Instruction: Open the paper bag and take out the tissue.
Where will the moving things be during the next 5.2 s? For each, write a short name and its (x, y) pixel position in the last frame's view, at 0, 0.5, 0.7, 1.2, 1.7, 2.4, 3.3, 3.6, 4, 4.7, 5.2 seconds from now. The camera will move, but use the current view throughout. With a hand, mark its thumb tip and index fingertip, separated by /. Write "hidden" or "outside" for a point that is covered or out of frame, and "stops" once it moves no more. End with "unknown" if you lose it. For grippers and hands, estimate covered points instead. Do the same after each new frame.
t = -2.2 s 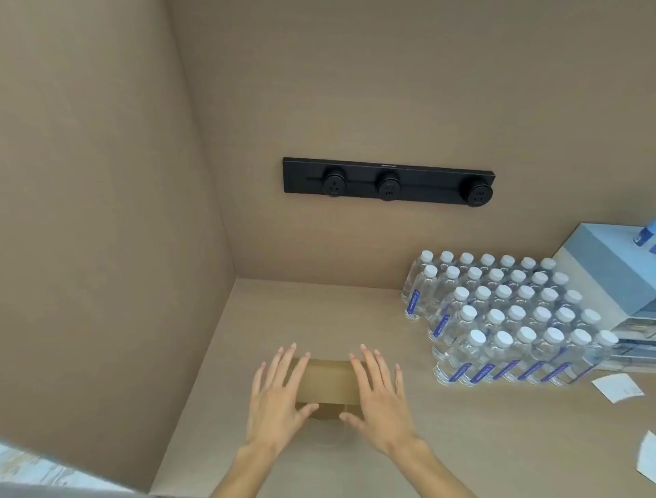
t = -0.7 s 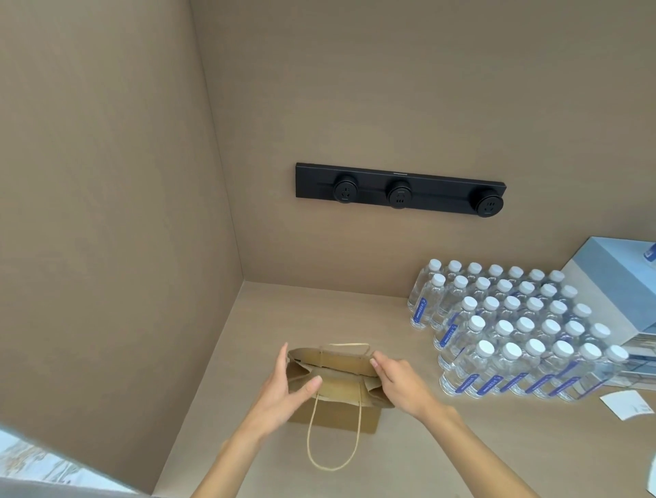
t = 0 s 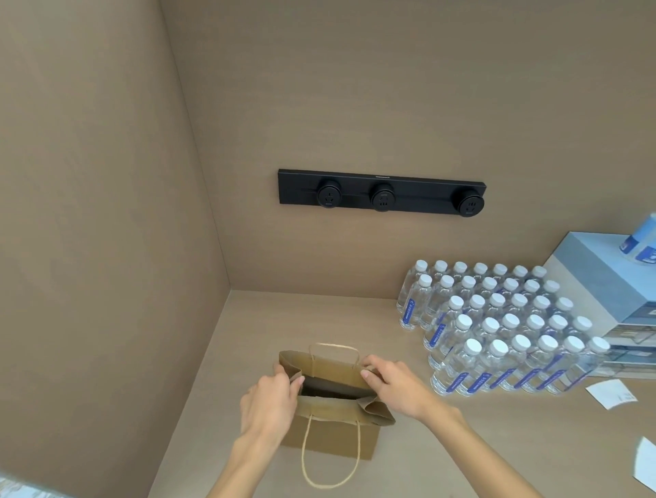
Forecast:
brown paper bag: (333, 405) (321, 409) (330, 418) (346, 414) (359, 421) (356, 416) (342, 402) (338, 400) (338, 401) (341, 425) (365, 421)
white tissue: hidden (318, 416) (318, 416) (318, 416) (318, 416) (318, 416) (314, 406) (311, 413) (314, 406) (324, 385) (361, 354)
left hand: (298, 372)/(279, 370) (286, 370)/(288, 348) (288, 376)/(287, 347) (279, 411)/(276, 371) (291, 406)/(285, 361) (274, 432)/(267, 373) (291, 436)/(283, 374) (295, 422)/(279, 373) (300, 405)/(279, 367) (307, 395)/(275, 352) (311, 328)/(320, 334)
right hand: (364, 372)/(361, 374) (336, 396)/(344, 412) (339, 400)/(329, 400) (351, 423)/(352, 397) (362, 455)/(347, 391) (375, 467)/(348, 397) (335, 429)/(330, 419) (330, 429)/(325, 421) (332, 423)/(333, 424) (355, 373)/(364, 370) (381, 278)/(392, 291)

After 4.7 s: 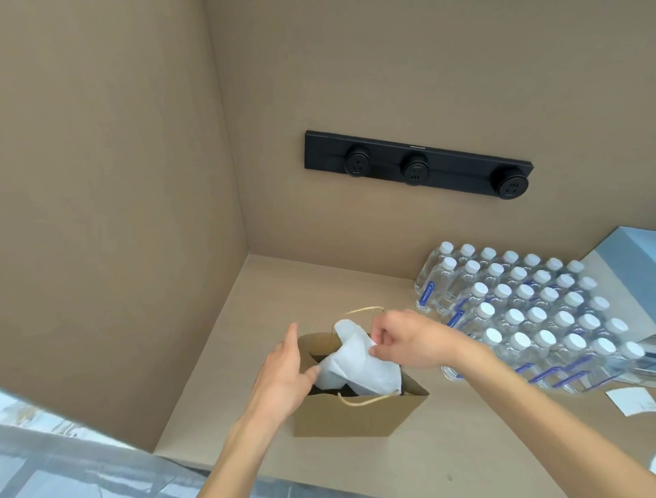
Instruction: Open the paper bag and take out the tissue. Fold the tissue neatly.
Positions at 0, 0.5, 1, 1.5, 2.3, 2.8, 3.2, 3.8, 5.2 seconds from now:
brown paper bag: (352, 398) (464, 377) stops
white tissue: (358, 365) (386, 322) (403, 276) (453, 310) (405, 272) (434, 253) (479, 238) (400, 246) (409, 214)
left hand: (317, 363)/(289, 318) (328, 299)/(337, 305) (325, 261)/(326, 254) (425, 259)/(413, 215) (352, 224)/(354, 220) (348, 222)/(329, 200) (484, 322)/(433, 173) (341, 177)/(361, 173) (305, 183)/(329, 182)
right hand: (369, 348)/(378, 347) (410, 253)/(421, 268) (442, 225)/(448, 242) (396, 198)/(400, 162) (432, 234)/(414, 226) (451, 206)/(434, 203) (423, 163)/(451, 211) (420, 205)/(384, 208) (450, 214)/(430, 191)

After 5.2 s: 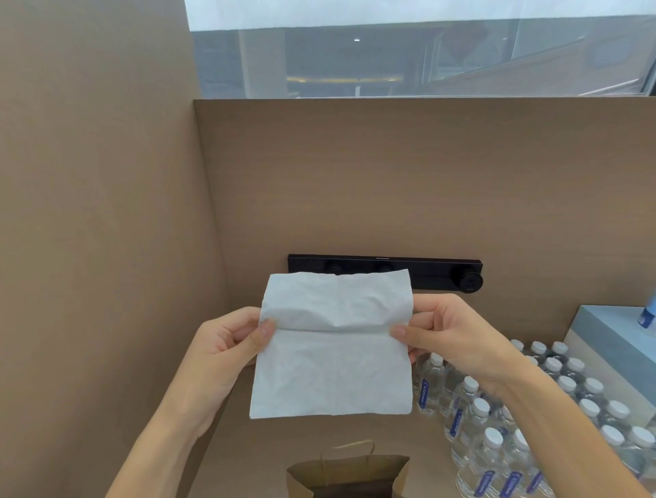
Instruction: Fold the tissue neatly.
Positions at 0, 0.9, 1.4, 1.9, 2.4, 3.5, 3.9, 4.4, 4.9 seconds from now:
white tissue: (334, 345) (325, 349) (349, 341) (350, 282) (358, 345) (353, 336) (357, 335) (369, 338) (364, 337)
left hand: (271, 319)/(291, 314) (291, 296)/(299, 306) (316, 269)/(327, 271) (338, 295)/(369, 304) (322, 300)/(345, 303) (330, 297)/(348, 294) (326, 293)/(341, 290) (315, 305)/(332, 310) (321, 305)/(334, 315)
right hand: (391, 327)/(372, 311) (415, 354)/(388, 321) (362, 313)/(362, 325) (340, 322)/(335, 324) (373, 315)/(379, 297) (361, 295)/(345, 290) (374, 299)/(358, 283) (399, 307)/(386, 324) (402, 268)/(382, 277)

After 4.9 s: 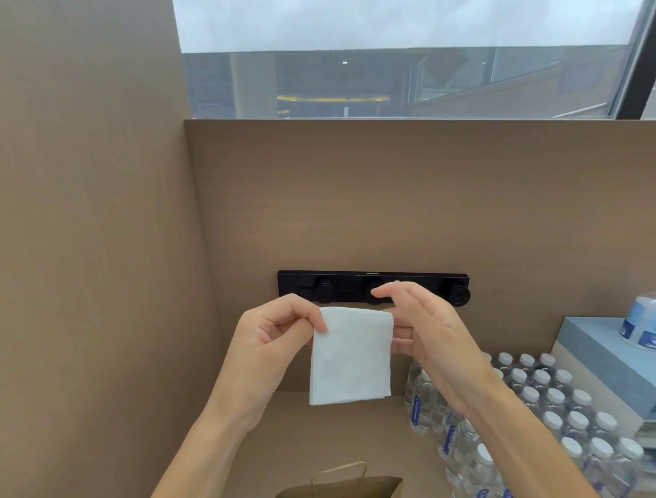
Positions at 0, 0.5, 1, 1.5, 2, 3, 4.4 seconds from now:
white tissue: (352, 355) (345, 356) (351, 368) (359, 368) (375, 356) (377, 413) (352, 399)
left hand: (309, 324)/(321, 334) (336, 309)/(336, 299) (331, 314)/(337, 326) (332, 315)/(330, 335) (360, 306)/(364, 319) (386, 332)/(379, 352) (322, 363)/(340, 384)
right hand: (387, 285)/(369, 294) (362, 313)/(358, 326) (344, 317)/(347, 329) (371, 312)/(373, 326) (370, 299)/(366, 323) (359, 358)/(365, 367) (353, 366)/(338, 372)

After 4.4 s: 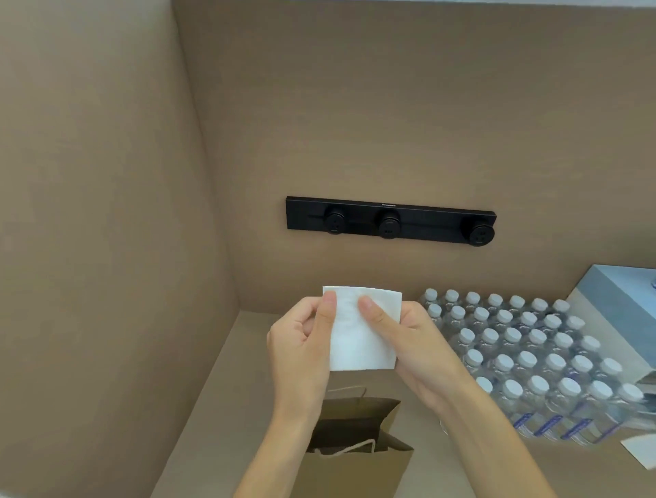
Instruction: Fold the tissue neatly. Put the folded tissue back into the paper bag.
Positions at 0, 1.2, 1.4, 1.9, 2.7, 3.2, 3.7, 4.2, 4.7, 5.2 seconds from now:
brown paper bag: (354, 452) (326, 440) (326, 440) (334, 448) (333, 458) (336, 454) (342, 449) (351, 445) (353, 446) (355, 454)
white tissue: (362, 329) (339, 404) (326, 409) (315, 445) (301, 460) (300, 460) (307, 459) stops
blue paper cup: hidden (321, 435) (321, 435) (321, 435) (321, 435) (321, 435) (337, 452) (338, 460) (330, 456) (331, 447)
left hand: (329, 290)/(347, 312) (315, 458)/(300, 398) (318, 472)/(300, 396) (315, 485)/(288, 390) (310, 488)/(286, 388) (310, 482)/(284, 389) (311, 479)/(288, 390) (315, 477)/(287, 391) stops
right hand: (363, 295)/(346, 301) (354, 399)/(364, 428) (336, 405)/(352, 434) (316, 437)/(317, 441) (306, 456)/(310, 451) (313, 469)/(317, 462) (325, 475)/(327, 470) (362, 465)/(373, 462) (351, 470)/(359, 466) (353, 483)/(342, 475)

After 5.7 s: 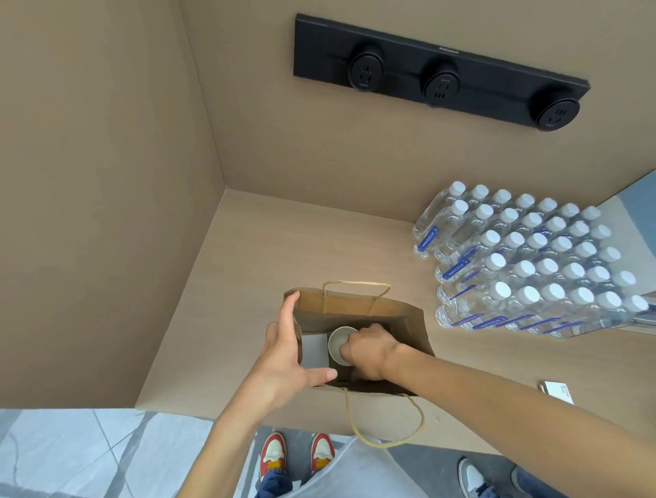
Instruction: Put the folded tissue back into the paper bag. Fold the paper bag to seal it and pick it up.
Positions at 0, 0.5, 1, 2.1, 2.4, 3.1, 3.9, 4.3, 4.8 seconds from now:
brown paper bag: (361, 342) (361, 343) (358, 343) (352, 367) (350, 373) (347, 373) (344, 372) (342, 373) (346, 377)
left hand: (336, 373)/(298, 290) (325, 342)/(304, 279) (273, 291)/(284, 302) (298, 357)/(303, 346) (302, 357)/(306, 347) (339, 346)/(325, 348) (307, 376)/(305, 374) (292, 392)/(313, 379) (268, 383)/(304, 371)
right hand: (354, 367)/(353, 357) (397, 321)/(394, 333) (430, 305)/(416, 329) (413, 366)/(411, 362) (404, 376)/(404, 358) (349, 347)/(354, 357) (389, 353)/(381, 353) (386, 358)/(378, 356) (408, 369)/(377, 349)

